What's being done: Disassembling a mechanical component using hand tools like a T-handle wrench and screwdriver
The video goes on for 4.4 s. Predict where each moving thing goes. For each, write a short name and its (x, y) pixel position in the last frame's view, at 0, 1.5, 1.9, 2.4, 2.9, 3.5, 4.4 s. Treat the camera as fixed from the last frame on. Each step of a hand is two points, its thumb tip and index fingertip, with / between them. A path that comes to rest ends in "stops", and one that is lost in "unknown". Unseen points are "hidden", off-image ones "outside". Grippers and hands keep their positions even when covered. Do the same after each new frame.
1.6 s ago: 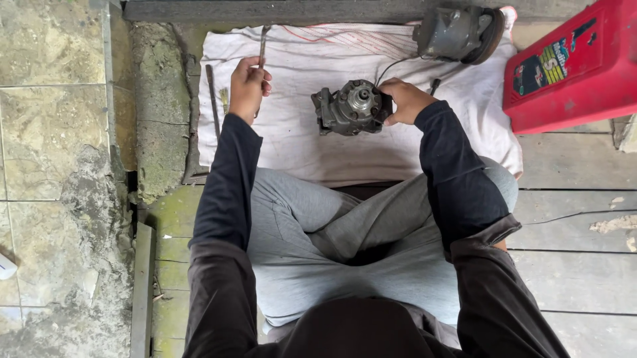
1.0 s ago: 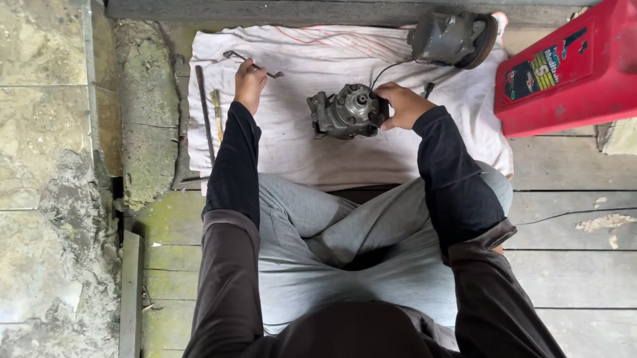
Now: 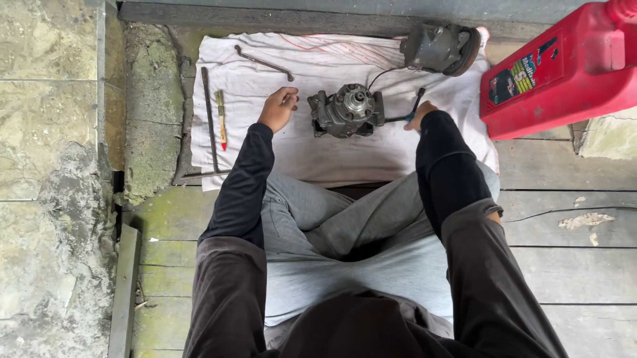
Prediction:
Y-shaped socket wrench with blue hub: (410, 116) (371, 67) (367, 70) (357, 70) (356, 66) (358, 75) (345, 69)
left hand: (294, 97)/(298, 92) (298, 93)/(299, 82) (301, 93)/(302, 81) (307, 98)/(309, 85) (317, 109)/(318, 89) (323, 101)/(325, 90) (321, 100)/(324, 89)
right hand: (401, 130)/(426, 107) (387, 79)/(381, 65) (385, 82)/(374, 69) (370, 70)/(366, 66) (365, 71)/(368, 62) (356, 70)/(362, 65) (349, 75)/(341, 65)

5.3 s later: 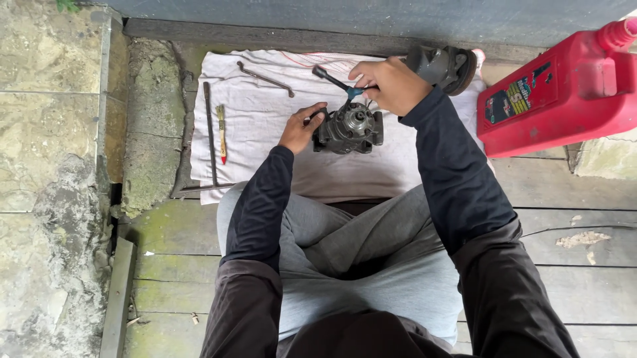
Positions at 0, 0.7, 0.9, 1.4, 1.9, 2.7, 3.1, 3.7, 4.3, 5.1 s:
left hand: (323, 117)/(326, 105) (320, 114)/(317, 106) (314, 112)/(315, 106) (310, 120)/(312, 110) (311, 116)/(309, 107) (312, 116)/(318, 97) (317, 120)/(320, 101) stops
right hand: (371, 94)/(354, 77) (362, 84)/(355, 85) (356, 98)/(354, 86) (372, 93)/(354, 79) (362, 92)/(350, 97) (351, 107)/(356, 78) (363, 103)/(352, 78) (361, 87)/(348, 84) (358, 103)/(347, 89) (361, 97)/(344, 80)

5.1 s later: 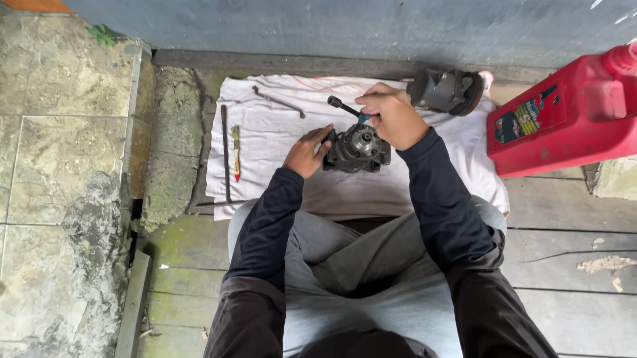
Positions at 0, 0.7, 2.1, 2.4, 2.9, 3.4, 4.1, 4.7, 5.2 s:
right hand: (372, 118)/(355, 102) (364, 138)/(357, 124) (369, 118)/(354, 116) (383, 121)/(358, 122) (380, 117)/(358, 110) (363, 125)/(357, 116) (375, 120)/(361, 119) (381, 123)/(356, 123) (369, 119)/(359, 109)

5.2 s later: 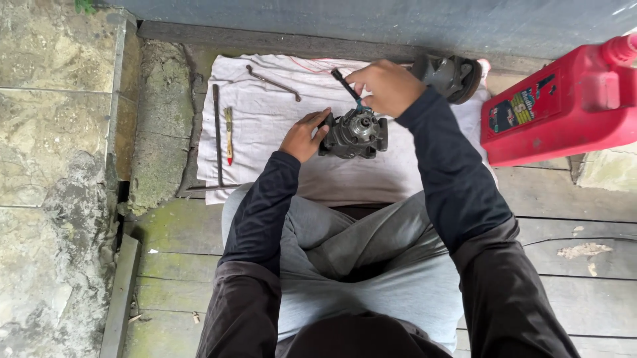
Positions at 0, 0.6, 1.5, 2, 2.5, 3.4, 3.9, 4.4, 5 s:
Y-shaped socket wrench with blue hub: (360, 101) (309, 131) (338, 121) (329, 127) (325, 127) (341, 118) (381, 99) (418, 138) (409, 150)
right hand: (365, 103)/(355, 93) (353, 98)/(371, 91) (366, 105)/(379, 88) (371, 96)/(379, 66) (376, 96)/(358, 97) (374, 106)/(366, 97) (408, 88)/(409, 81) (417, 139)/(421, 140) (412, 116)/(409, 111)

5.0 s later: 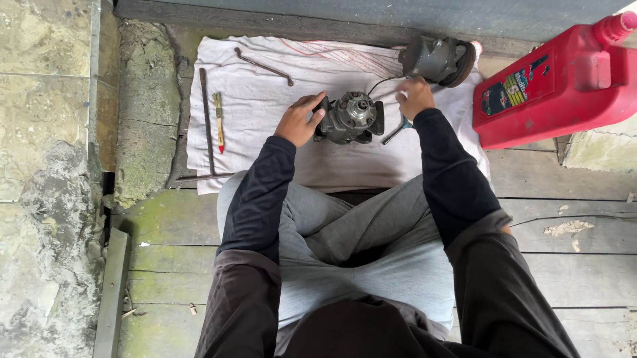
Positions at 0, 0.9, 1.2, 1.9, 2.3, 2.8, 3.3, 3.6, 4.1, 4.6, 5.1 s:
long dark bolt: hidden (351, 91) (363, 78) (378, 79) (376, 78) (361, 70) (385, 42) (372, 56) (363, 83) (384, 95) (384, 102)
left hand: (323, 108)/(326, 88) (319, 113)/(324, 93) (319, 113)/(323, 92) (318, 114)/(321, 94) (319, 113)/(322, 93) (315, 107)/(310, 83) (314, 103)/(311, 81) (313, 103)/(308, 81) (298, 90)/(298, 78) (299, 91)/(300, 80) (304, 95)/(302, 80)
right hand: (400, 96)/(397, 92) (356, 91)/(354, 90) (377, 63)/(375, 56) (395, 66)/(394, 58) (392, 66)/(389, 60) (379, 77)/(372, 79) (377, 75)/(368, 83) (383, 72)/(378, 79) (391, 76)/(386, 66) (400, 69)/(394, 61) (394, 76)/(392, 67)

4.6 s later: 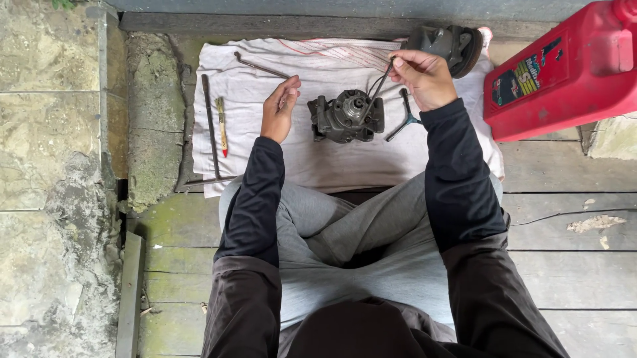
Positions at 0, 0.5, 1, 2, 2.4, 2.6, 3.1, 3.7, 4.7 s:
Y-shaped socket wrench with blue hub: (410, 118) (410, 118) (410, 118) (410, 118) (411, 121) (412, 120) (416, 94) (373, 92) (325, 79)
long dark bolt: (376, 93) (378, 101) (435, 91) (447, 126) (446, 127) (445, 128) (443, 130) (443, 130) hidden
left hand: (296, 91)/(297, 79) (301, 94)/(299, 79) (302, 94)/(299, 79) (302, 96)/(299, 80) (302, 97)/(300, 84) (304, 98)/(301, 84) (305, 98)/(302, 84) (310, 98)/(306, 83) (321, 114)/(320, 94)
right hand: (398, 63)/(393, 54) (393, 71)/(390, 61) (445, 59)/(442, 51) (447, 105)/(451, 99) (418, 131)/(419, 115) (423, 128)/(421, 119) (428, 103)/(428, 90) (404, 83)/(397, 77) (383, 68)/(392, 70)

